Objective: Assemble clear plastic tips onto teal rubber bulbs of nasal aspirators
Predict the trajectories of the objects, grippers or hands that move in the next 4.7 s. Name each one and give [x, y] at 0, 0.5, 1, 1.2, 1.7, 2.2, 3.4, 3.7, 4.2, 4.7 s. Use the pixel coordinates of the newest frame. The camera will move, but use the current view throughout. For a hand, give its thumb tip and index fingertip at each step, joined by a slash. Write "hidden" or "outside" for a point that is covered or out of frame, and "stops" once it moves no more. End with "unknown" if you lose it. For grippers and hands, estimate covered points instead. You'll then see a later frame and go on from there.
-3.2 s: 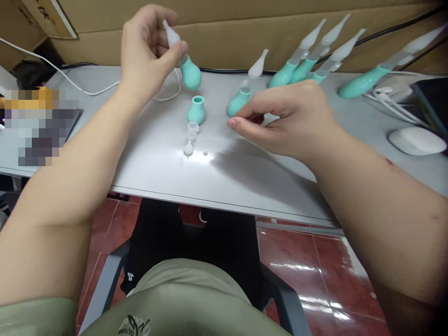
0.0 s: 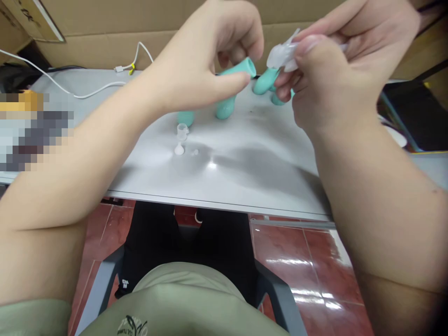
teal rubber bulb: [239, 71] [224, 112] [225, 119] stops
clear plastic connector tube: [283, 56] [261, 79] [249, 91] [260, 84] [237, 90] [236, 91] [238, 77] [241, 82] [239, 86] [240, 87]
translucent white nozzle tip: [318, 47] [303, 61] [283, 74] [293, 67] [262, 81] [261, 83] [254, 117] [225, 151] stops
left hand: [262, 88]/[260, 69] [223, 117]/[225, 108] [242, 115]/[243, 100] [262, 96]/[253, 90] [246, 102]/[242, 90] [248, 103]/[240, 98] [230, 109]/[237, 79] [243, 96]/[238, 63] [236, 114]/[233, 82] [257, 105]/[236, 90]
right hand: [310, 27]/[296, 43] [260, 69]/[267, 70] [255, 89]/[246, 77] [274, 78]/[252, 72] [240, 98]/[246, 75] [241, 99]/[246, 75] [235, 132]/[240, 117] [223, 159]/[221, 157] [242, 101]/[256, 95] [237, 90]/[249, 94]

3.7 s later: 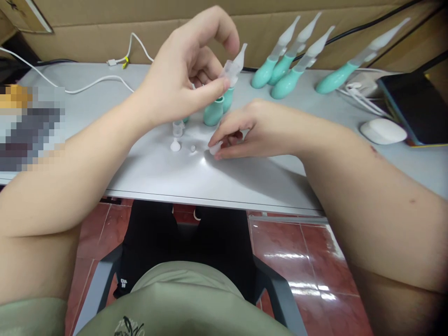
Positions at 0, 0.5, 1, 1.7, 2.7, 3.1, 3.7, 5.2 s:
clear plastic connector tube: [230, 73] [228, 78] [228, 78] [231, 88] [230, 93] [233, 97] [232, 86] [222, 99]
left hand: [231, 87]/[228, 53] [225, 108]/[224, 75] [244, 96]/[225, 82] [241, 111]/[232, 83] [269, 94]/[233, 94] [269, 113]/[234, 97] [283, 88]/[234, 89] [227, 117]/[236, 94]
right hand: [214, 156]/[212, 153] [230, 93]/[247, 87] [224, 81]/[239, 86] [228, 82]/[246, 86] [224, 89]/[241, 95] [228, 93]/[249, 94] [225, 78]/[245, 82] [227, 104]/[249, 101]

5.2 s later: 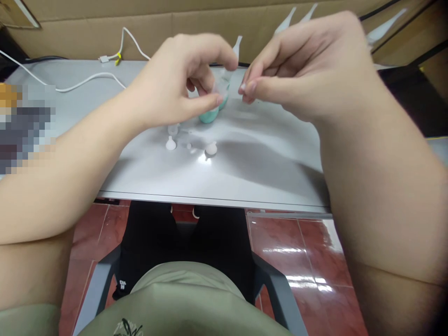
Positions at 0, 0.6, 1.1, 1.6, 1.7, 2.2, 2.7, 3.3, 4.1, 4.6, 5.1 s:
clear plastic connector tube: [220, 89] [213, 124] stops
translucent white nozzle tip: [211, 148] [211, 148] [211, 148] [218, 140] [228, 128] [235, 73] [234, 72] [235, 68] [235, 60] [236, 61] [242, 54]
left hand: [225, 110]/[235, 84] [207, 128]/[213, 128] [218, 131]/[223, 129] [223, 135]/[216, 147] [235, 124]/[228, 132] [269, 89]/[224, 80] [253, 104]/[233, 81] [275, 92]/[235, 78] [236, 83]/[233, 72] [258, 75]/[234, 67] [244, 58]/[234, 61]
right hand: [226, 95]/[249, 91] [230, 129]/[233, 128] [233, 115]/[236, 115] [234, 112]/[231, 108] [232, 102]/[231, 98] [220, 105]/[232, 61] [217, 99]/[232, 71] [214, 96]/[237, 71] [232, 64]/[229, 58] [226, 73]/[240, 67] [244, 61]/[250, 50]

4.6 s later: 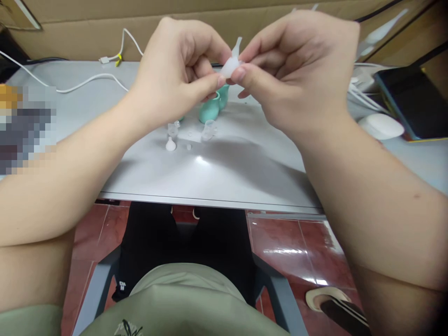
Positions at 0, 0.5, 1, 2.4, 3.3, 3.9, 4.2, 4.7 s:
translucent white nozzle tip: [230, 67] [236, 60] [233, 60] [202, 146] stops
small white valve cap: hidden [247, 51] [255, 52] [218, 148] stops
teal nasal aspirator with clear tip: [225, 78] [225, 78] [225, 78] [225, 78] [254, 39] [228, 79] [228, 80] [228, 94]
left hand: [252, 81]/[230, 73] [238, 65]/[229, 67] [231, 65]/[231, 69] [244, 74]/[217, 91] [219, 75]/[230, 38] [219, 97]/[218, 79] [215, 98]/[220, 83] [230, 105]/[222, 99]
right hand: [220, 79]/[235, 72] [237, 68]/[245, 56] [241, 54]/[256, 56] [224, 66]/[236, 58] [264, 32]/[268, 37] [217, 83]/[241, 79] [228, 80]/[247, 81] [231, 101]/[245, 95]

